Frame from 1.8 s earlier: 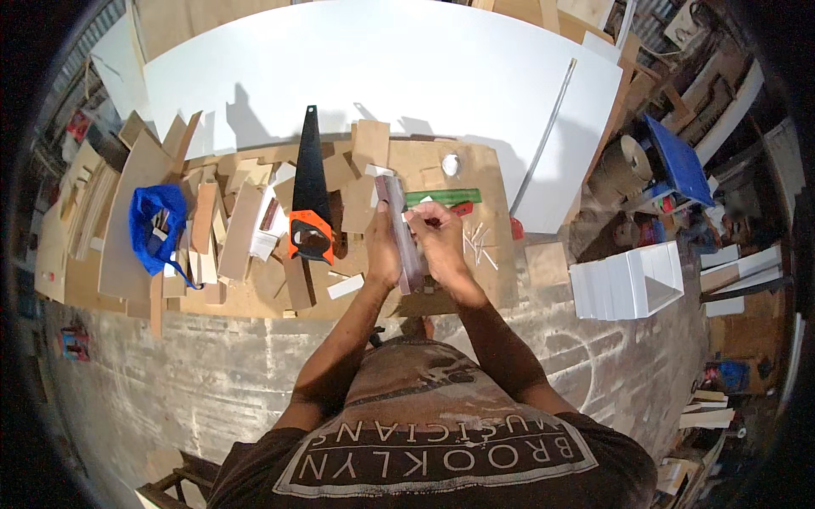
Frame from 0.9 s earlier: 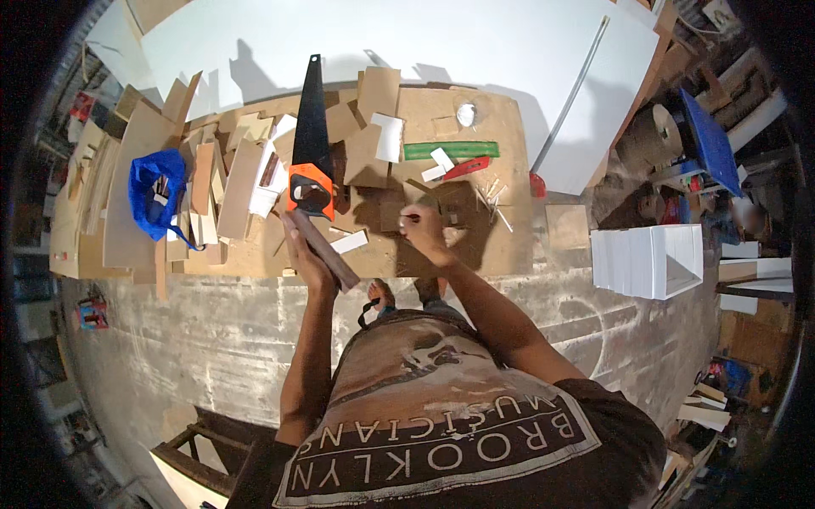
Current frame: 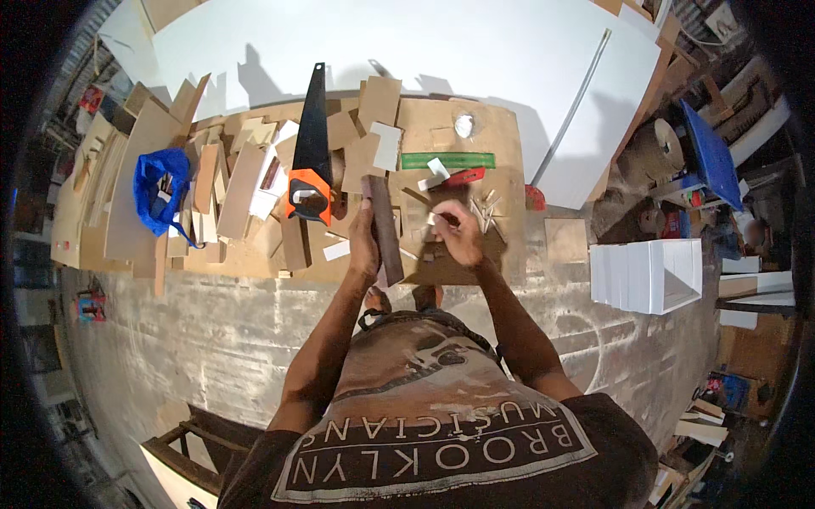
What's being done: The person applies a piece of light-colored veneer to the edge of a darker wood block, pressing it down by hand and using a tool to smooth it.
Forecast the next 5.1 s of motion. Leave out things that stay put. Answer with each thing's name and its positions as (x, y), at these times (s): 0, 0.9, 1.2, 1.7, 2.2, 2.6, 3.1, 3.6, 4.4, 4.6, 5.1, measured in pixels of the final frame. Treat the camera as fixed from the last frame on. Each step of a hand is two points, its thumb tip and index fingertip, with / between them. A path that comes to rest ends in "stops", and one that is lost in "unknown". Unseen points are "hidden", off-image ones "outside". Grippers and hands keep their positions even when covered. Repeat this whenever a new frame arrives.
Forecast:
dark rectangular sanding block: (383, 230) (390, 201) (396, 197) (396, 198) (390, 197) (404, 205) (385, 195) (390, 198) (393, 199) stops
small white veneer piece: (433, 219) (403, 217) (411, 191) (410, 171) (401, 203) (414, 168) (396, 225) (403, 199) (416, 183) stops
left hand: (362, 204)/(382, 207) (371, 168)/(397, 177) (374, 164)/(402, 173) (381, 162)/(409, 169) (380, 165)/(405, 173) (390, 173)/(407, 173) (370, 165)/(389, 161) (373, 164)/(398, 178) (381, 170)/(406, 170) (377, 169)/(402, 172) (379, 163)/(405, 172)
right hand: (434, 220)/(435, 214) (404, 210)/(404, 209) (408, 191)/(407, 190) (412, 169)/(412, 167) (405, 199)/(406, 195) (411, 185)/(411, 183) (400, 220)/(400, 218) (403, 206)/(402, 203) (421, 169)/(422, 166) (423, 172)/(425, 169) (410, 186)/(411, 185)

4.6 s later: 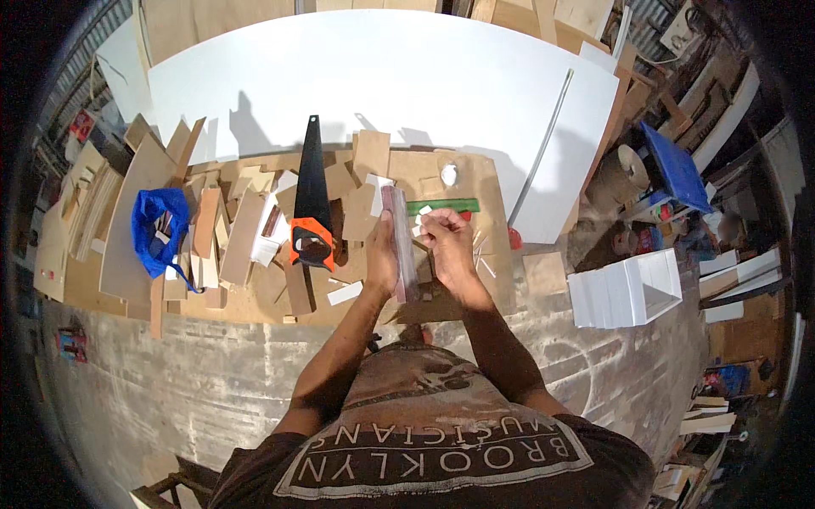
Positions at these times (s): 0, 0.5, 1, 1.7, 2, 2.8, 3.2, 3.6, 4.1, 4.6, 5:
dark rectangular sanding block: (401, 243) (405, 240) (407, 241) (412, 241) (411, 242) (418, 243) (409, 242) (410, 242) (416, 249) (416, 249) (410, 243)
small white veneer piece: (418, 229) (415, 229) (415, 244) (422, 230) (420, 237) (429, 214) (432, 213) (425, 227) (428, 220) (423, 218) (418, 226)
left hand: (385, 215)/(405, 218) (389, 209)/(410, 217) (401, 214)/(413, 212) (398, 208)/(419, 216) (400, 209)/(420, 217) (413, 214)/(421, 210) (401, 210)/(415, 209) (395, 212)/(416, 221) (404, 216)/(427, 223) (406, 217)/(423, 220) (403, 216)/(416, 215)
right hand: (425, 217)/(427, 214) (415, 229)/(416, 228) (419, 244)/(420, 242) (423, 231)/(422, 227) (424, 237)/(424, 240) (426, 221)/(425, 223) (435, 199)/(437, 206) (429, 220)/(428, 219) (428, 227)/(426, 223) (425, 222)/(424, 220) (423, 228)/(422, 234)

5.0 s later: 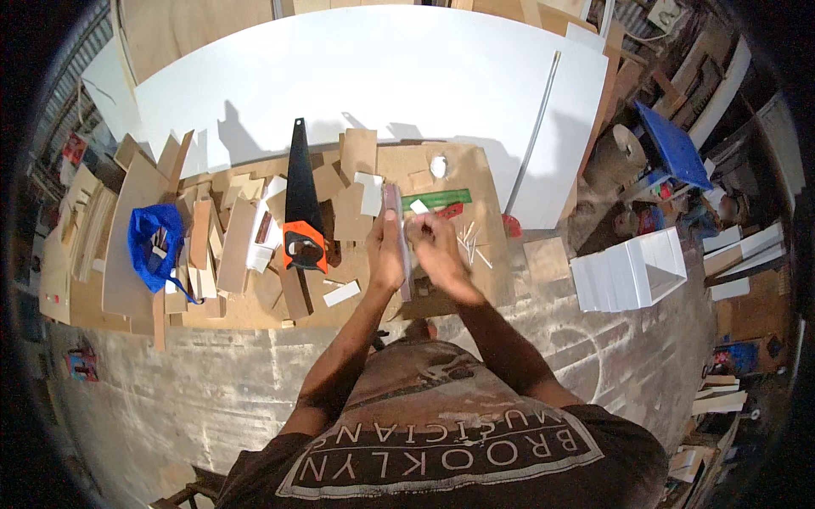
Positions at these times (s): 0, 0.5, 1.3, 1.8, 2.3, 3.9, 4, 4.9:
dark rectangular sanding block: (400, 241) (399, 231) (402, 237) (401, 238) (398, 241) (344, 243) (343, 248) (402, 315)
small white veneer piece: (407, 223) (411, 211) (410, 218) (410, 229) (409, 235) (467, 258) (479, 259) (417, 263)
left hand: (390, 214)/(405, 212) (388, 204)/(404, 197) (393, 208)/(403, 203) (393, 208)/(402, 201) (395, 214)/(401, 201) (323, 218)/(346, 218) (322, 224)/(343, 224) (381, 297)/(394, 300)
right hand: (412, 224)/(412, 231) (412, 214)/(409, 211) (412, 220)/(413, 219) (415, 222)/(414, 224) (415, 232)/(415, 232) (465, 257)/(461, 259) (473, 256)/(469, 259) (414, 259)/(412, 259)

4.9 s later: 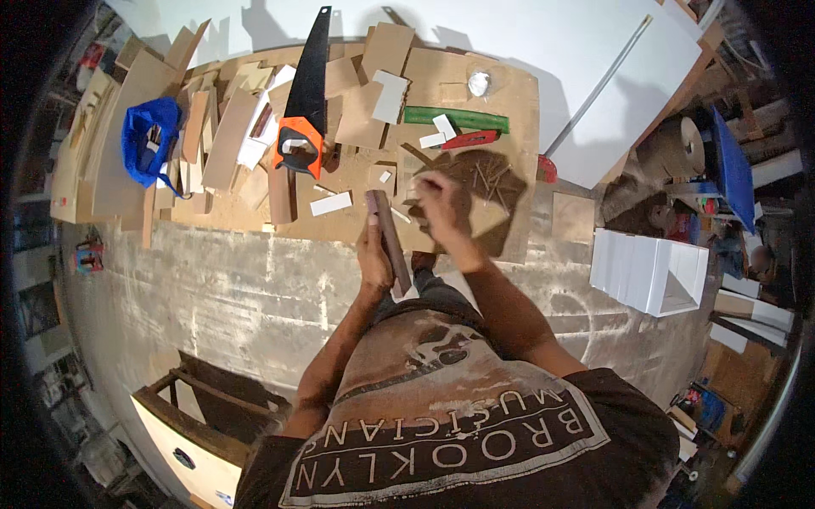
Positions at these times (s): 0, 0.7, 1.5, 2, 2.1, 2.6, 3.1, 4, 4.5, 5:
dark rectangular sanding block: (388, 243) (329, 243) (349, 251) (343, 229) (342, 227) (354, 226) (384, 235) (362, 219) (363, 221) (357, 213)
small white veneer piece: (419, 187) (446, 183) (446, 183) (446, 183) (446, 183) (446, 183) hidden hidden hidden hidden
small white veneer square: hidden (423, 212) (363, 216) (370, 231) (370, 231) (368, 223) (393, 191) (373, 221) (377, 186) (365, 190)
left hand: (368, 219)/(385, 223) (300, 224)/(324, 219) (331, 221)/(354, 229) (319, 195)/(348, 201) (317, 193)/(346, 201) (322, 193)/(354, 197) (366, 205)/(389, 196) (339, 186)/(369, 189) (343, 186)/(374, 184) (330, 180)/(363, 185)
right hand: (418, 181)/(418, 180) (424, 220)/(426, 218) (360, 235)/(366, 232) (381, 227)/(378, 218) (377, 232)/(376, 224) (373, 219)/(372, 219) (396, 192)/(398, 193) (375, 212)/(375, 209) (383, 188)/(381, 185) (371, 188)/(373, 184)

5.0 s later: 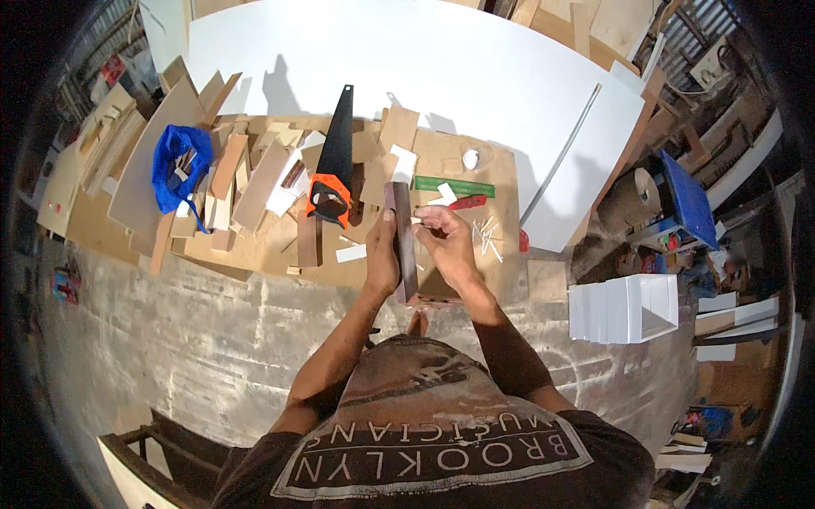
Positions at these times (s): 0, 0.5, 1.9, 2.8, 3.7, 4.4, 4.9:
dark rectangular sanding block: (402, 242) (403, 242) (409, 238) (417, 259) (407, 242) (399, 247) (408, 254)
small white veneer square: (415, 220) (415, 218) (422, 223) (426, 221) (417, 247) (410, 227) (418, 230)
left hand: (385, 213)/(406, 222) (391, 212)/(409, 214) (385, 208)/(406, 216) (404, 232)/(430, 235) (398, 210)/(414, 204) (373, 212)/(400, 214) (387, 223)/(410, 234)
right hand: (416, 222)/(416, 219) (414, 223)/(415, 221) (419, 228)/(418, 223) (434, 234)/(434, 228) (419, 248)/(417, 256) (416, 231)/(414, 222) (421, 236)/(420, 240)

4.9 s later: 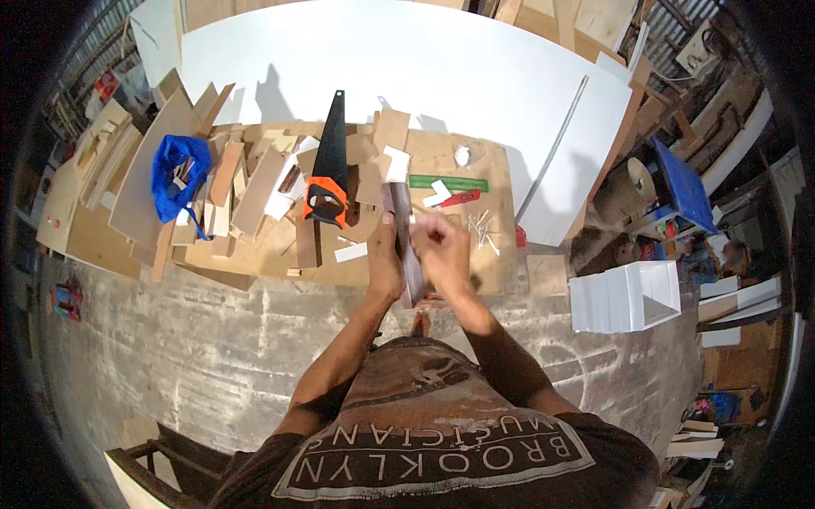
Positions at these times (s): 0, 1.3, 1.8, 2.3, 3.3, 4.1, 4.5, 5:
dark rectangular sanding block: (404, 243) (379, 280) (378, 272) (292, 241) (283, 227) stops
small white veneer square: (413, 221) (383, 277) (421, 278) (480, 288) (424, 247) stops
left hand: (382, 214)/(404, 225) (353, 257)/(376, 254) (353, 249)/(383, 253) (292, 226)/(291, 228) (353, 253)/(350, 234) (365, 262)/(358, 250) (387, 236)/(397, 221) (387, 245)/(392, 237)
right hand: (416, 227)/(415, 231) (385, 281)/(383, 276) (421, 274)/(421, 274) (477, 281)/(477, 282) (426, 244)/(422, 236) (427, 252)/(423, 240) stops

